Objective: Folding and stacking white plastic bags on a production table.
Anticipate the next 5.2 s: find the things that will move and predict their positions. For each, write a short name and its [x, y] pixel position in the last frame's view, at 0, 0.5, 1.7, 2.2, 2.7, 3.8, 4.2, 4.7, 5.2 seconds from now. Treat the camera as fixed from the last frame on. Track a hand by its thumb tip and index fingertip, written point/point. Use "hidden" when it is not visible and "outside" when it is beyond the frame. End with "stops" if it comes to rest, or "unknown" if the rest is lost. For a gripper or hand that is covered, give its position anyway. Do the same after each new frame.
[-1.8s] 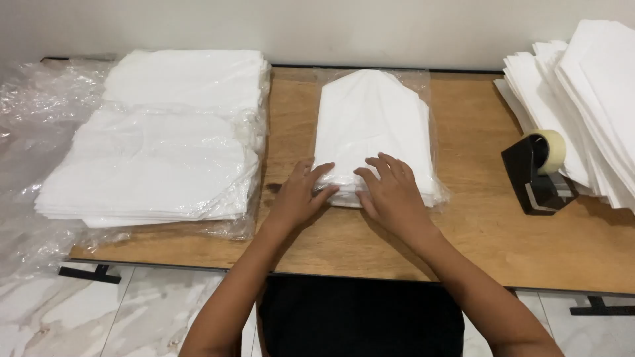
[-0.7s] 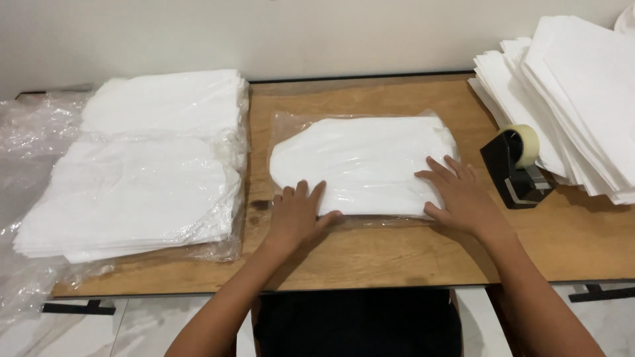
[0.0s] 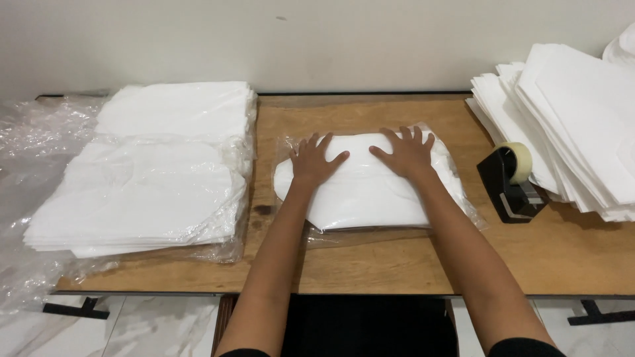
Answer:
plastic-wrapped pack of white bags: [367, 180] [368, 181] [375, 180] [385, 124] [378, 203] [367, 207] [370, 206] [378, 207] [392, 149]
left hand: [349, 151]/[330, 134] [347, 151]/[330, 135] [294, 174]/[275, 169] [270, 144]/[249, 141] [292, 189]/[305, 177] [324, 158]/[306, 158] [324, 157]/[302, 151] [296, 194]/[275, 207] [281, 176]/[273, 165]
right hand: [369, 145]/[382, 130] [369, 146]/[381, 133] [427, 155]/[447, 156] [462, 156]/[477, 133] [475, 196]/[461, 189] [394, 157]/[409, 144] [401, 151]/[423, 141] [426, 182]/[448, 194] [479, 181]/[478, 155]

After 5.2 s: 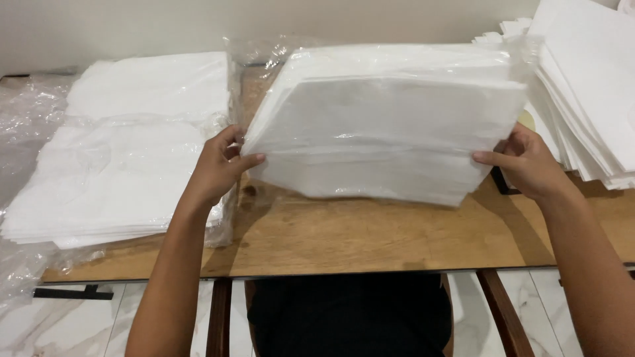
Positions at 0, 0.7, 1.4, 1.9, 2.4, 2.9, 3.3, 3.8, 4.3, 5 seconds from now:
plastic-wrapped pack of white bags: [382, 124] [375, 202] [317, 169] [197, 90] [155, 77] [138, 69] [149, 72] [148, 69] [134, 77] [253, 86]
left hand: [264, 157]/[253, 147] [250, 176]/[278, 184] [213, 152]/[216, 140] [98, 71]/[85, 77] [55, 76]/[38, 81] [42, 64]/[19, 57] [75, 77]/[56, 79] [90, 74]/[69, 87] [177, 43]/[156, 44] [496, 52]/[492, 57]
right hand: [476, 156]/[475, 127] [468, 182]/[452, 180] [415, 162]/[403, 159] [271, 79]/[281, 85] [191, 49]/[216, 49] [178, 48]/[206, 47] [184, 58]/[217, 59] [210, 68]/[238, 70] [291, 104]/[301, 102] [502, 80]/[523, 65]

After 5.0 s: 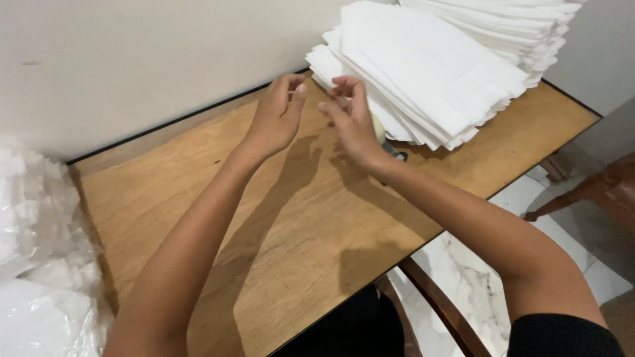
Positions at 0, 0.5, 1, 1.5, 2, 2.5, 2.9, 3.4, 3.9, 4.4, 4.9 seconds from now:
left hand: [303, 85]/[307, 85] [381, 75]/[363, 80] [396, 83]/[376, 84] [405, 89]/[388, 90] [400, 88]/[384, 87] [398, 90]/[395, 95] [405, 89]/[397, 89] [413, 106]/[381, 102] [412, 97]/[402, 103] [425, 103]/[389, 92] [417, 81]/[386, 76]
right hand: [323, 104]/[334, 85] [454, 62]/[482, 42] [456, 71]/[502, 64] [472, 72]/[525, 63] [476, 68]/[505, 85] [482, 75]/[502, 86] [482, 51]/[503, 56] [467, 72]/[483, 61] [471, 65]/[494, 78] [456, 75]/[478, 63] [471, 59]/[492, 59]

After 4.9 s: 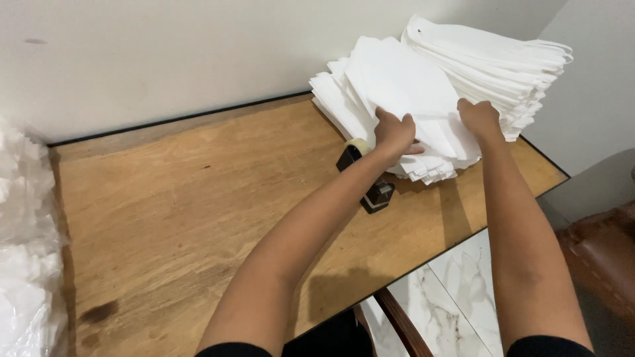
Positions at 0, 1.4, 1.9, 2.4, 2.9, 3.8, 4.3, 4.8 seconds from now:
folded white bag with handles: [412, 99] [193, 217] [212, 236] [214, 238] [213, 239] [223, 248] stops
left hand: [407, 119]/[380, 110] [124, 232]/[116, 226] [158, 254]/[134, 236] [173, 257]/[174, 234] [173, 258]/[172, 235] [340, 134]/[334, 121] [407, 129]/[377, 136] [397, 121]/[369, 114]
right hand: [457, 107]/[475, 110] [251, 219]/[249, 179] [262, 233]/[255, 191] [252, 236]/[239, 223] [250, 238]/[238, 223] [354, 125]/[369, 93] [474, 111]/[490, 135] [467, 103]/[490, 121]

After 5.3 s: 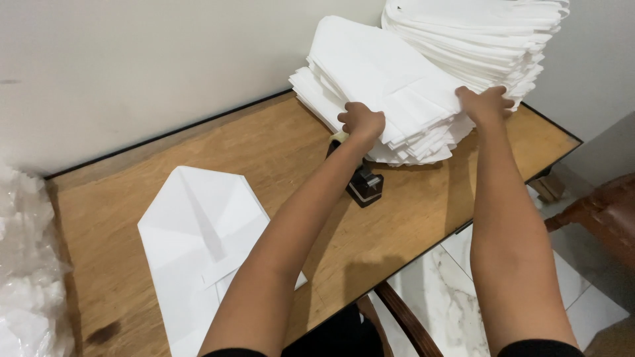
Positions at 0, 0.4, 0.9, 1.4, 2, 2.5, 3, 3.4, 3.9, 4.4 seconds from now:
folded white bag with handles: [389, 79] [389, 75] [361, 29] [236, 87] [211, 248] [208, 263] [216, 264] stops
folded white bag with handles: hidden hidden hidden [377, 80] [377, 80] [377, 80] [377, 80] [386, 81] [395, 82] [395, 88]
left hand: [379, 115]/[351, 110] [372, 112]/[364, 81] [315, 68]/[325, 37] [153, 104]/[150, 92] [140, 254]/[139, 240] [150, 285]/[144, 240] [260, 164]/[256, 156] [369, 110]/[347, 114] [365, 118]/[344, 105] [344, 113]/[333, 89]
right hand: [458, 93]/[500, 92] [448, 82]/[462, 81] [420, 52]/[424, 47] [286, 106]/[279, 77] [240, 222]/[243, 183] [245, 237]/[234, 218] [278, 171]/[284, 144] [415, 98]/[445, 88] [428, 115]/[484, 109] [443, 114]/[469, 118]

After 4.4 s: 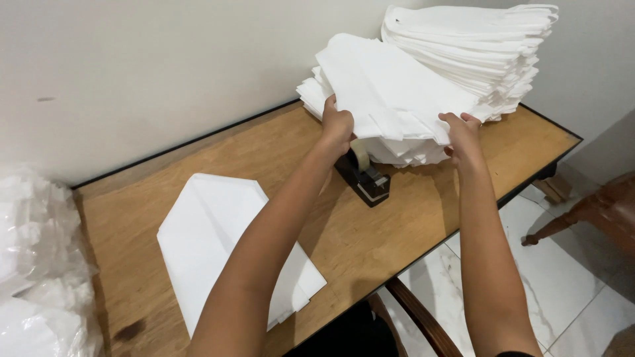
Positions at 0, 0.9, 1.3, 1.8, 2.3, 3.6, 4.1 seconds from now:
folded white bag with handles: [392, 91] [225, 187] [214, 241] [218, 257] [220, 259] [226, 258] [226, 258]
left hand: [346, 114]/[336, 94] [170, 214]/[165, 203] [153, 255]/[153, 247] [167, 287]/[148, 268] outside/[190, 296] [365, 200]/[335, 183] [399, 128]/[352, 130]
right hand: [439, 114]/[464, 117] [269, 190]/[265, 163] [255, 229]/[251, 205] [259, 250]/[265, 211] [301, 312]/[265, 251] [379, 152]/[397, 128] [414, 129]/[448, 113]

